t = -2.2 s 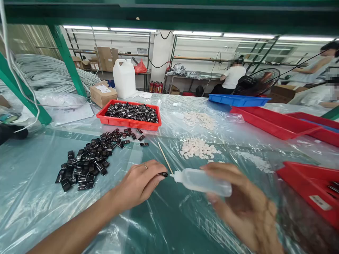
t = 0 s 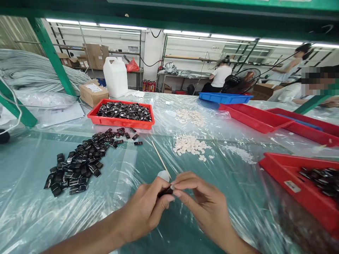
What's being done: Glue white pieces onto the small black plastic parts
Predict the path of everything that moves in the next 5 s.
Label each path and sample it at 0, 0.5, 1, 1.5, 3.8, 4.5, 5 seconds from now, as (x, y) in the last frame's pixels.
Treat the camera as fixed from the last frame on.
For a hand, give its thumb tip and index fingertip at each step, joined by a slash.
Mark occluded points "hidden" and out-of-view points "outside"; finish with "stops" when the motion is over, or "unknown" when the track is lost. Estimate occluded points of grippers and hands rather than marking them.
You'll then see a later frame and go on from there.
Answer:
small black plastic part: (166, 191) (162, 193) (153, 191) hidden hidden (165, 200) (136, 150)
small white piece: (173, 187) (168, 190) (160, 190) hidden hidden hidden hidden
left hand: (169, 197)/(168, 198) (166, 199)/(168, 199) (159, 193)/(159, 193) unknown
right hand: (173, 191)/(174, 192) (170, 197)/(172, 198) (218, 143)/(210, 148) (239, 156)/(244, 155) (179, 198)/(172, 196) (179, 200)/(170, 198) (185, 166)/(178, 163)

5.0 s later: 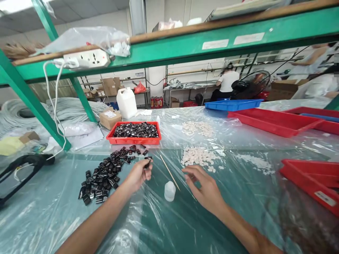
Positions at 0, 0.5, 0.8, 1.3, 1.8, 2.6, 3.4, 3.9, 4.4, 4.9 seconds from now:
translucent glue bottle: (169, 190) (169, 190) (169, 190) (176, 186) (179, 182) (182, 179) (184, 182) (185, 185) (190, 177) (187, 179)
small black plastic part: hidden hidden hidden (147, 166) (158, 173) (160, 176) (163, 178) (164, 179) (162, 176) (161, 175)
left hand: (152, 152)/(155, 158) (137, 154)/(136, 154) (135, 159)/(134, 156) (151, 166)/(151, 164) (163, 175)/(159, 171) (163, 180)/(167, 175) (163, 180)/(168, 177) (163, 180)/(168, 178) (162, 179)/(167, 172) (159, 179)/(168, 172)
right hand: (188, 176)/(181, 173) (186, 181)/(179, 178) (180, 191)/(172, 180) (175, 192)/(176, 184) (178, 188)/(178, 178) (184, 185)/(179, 173) (187, 189)/(181, 179) (190, 193)/(180, 180) (189, 184)/(189, 174) (189, 184)/(187, 174)

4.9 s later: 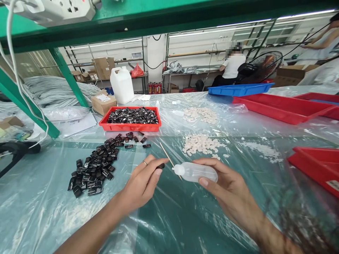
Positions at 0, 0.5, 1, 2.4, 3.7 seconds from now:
translucent glue bottle: (196, 173) (191, 176) (190, 184) (198, 179) (171, 185)
small black plastic part: (160, 167) (158, 169) (160, 173) (162, 174) (169, 180)
left hand: (159, 171)/(169, 163) (162, 171)/(161, 170) (163, 174)/(164, 174) (164, 174)/(165, 173) (167, 185)/(174, 183)
right hand: (196, 177)/(193, 166) (188, 183)/(188, 171) (190, 186)/(187, 178) (196, 184)/(197, 172) (186, 154)/(190, 156)

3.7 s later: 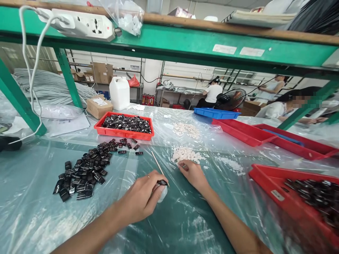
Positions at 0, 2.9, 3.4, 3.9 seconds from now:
small black plastic part: (163, 183) (175, 214) (173, 209) (171, 205)
small white piece: hidden (179, 214) (177, 209) (175, 204)
left hand: (161, 188)/(167, 186) (172, 214)/(178, 217) unknown
right hand: (175, 163)/(178, 165) (232, 166)/(237, 165) (223, 154)/(225, 156) (183, 177)/(180, 181)

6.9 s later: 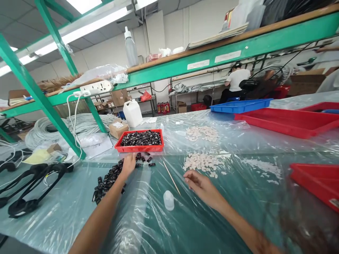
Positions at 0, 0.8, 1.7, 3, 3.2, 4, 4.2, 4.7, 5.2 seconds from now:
translucent glue bottle: (168, 200) (175, 192) (178, 187) (179, 191) (179, 190) (178, 193) (179, 192) (180, 185) (178, 186)
small black plastic part: hidden (151, 174) (163, 183) (164, 186) (165, 186) (165, 186) (165, 185) (159, 187) (163, 186)
left hand: (144, 157)/(143, 152) (154, 173)/(157, 172) (164, 186)/(166, 182) (163, 184)/(168, 184) (164, 185)/(167, 184) (164, 186)/(167, 184) (164, 186)/(167, 184) (166, 188)/(160, 187) (163, 188)/(164, 187)
right hand: (185, 179)/(185, 181) (175, 200)/(171, 187) (180, 193)/(172, 180) (182, 196)/(176, 187) (182, 196)/(176, 188) (183, 198)/(175, 191) (183, 198)/(175, 189) (181, 189)/(180, 181) (180, 191)/(179, 183)

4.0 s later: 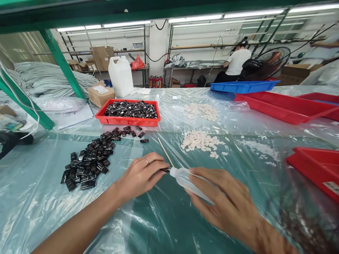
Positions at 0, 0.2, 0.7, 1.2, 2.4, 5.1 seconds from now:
translucent glue bottle: (192, 183) (195, 183) (198, 173) (198, 176) (198, 192) (156, 189)
small black plastic part: (165, 170) (166, 169) (157, 170) (162, 170) (166, 175) (153, 163)
left hand: (164, 170)/(169, 168) (164, 169)/(169, 167) (167, 173)/(158, 171) (163, 173)/(164, 171) (168, 176)/(166, 174) (159, 169)/(160, 162)
right hand: (194, 188)/(187, 180) (194, 188)/(190, 178) (195, 176)/(196, 165) (194, 181)/(195, 169) (197, 202)/(187, 192) (167, 166)/(162, 160)

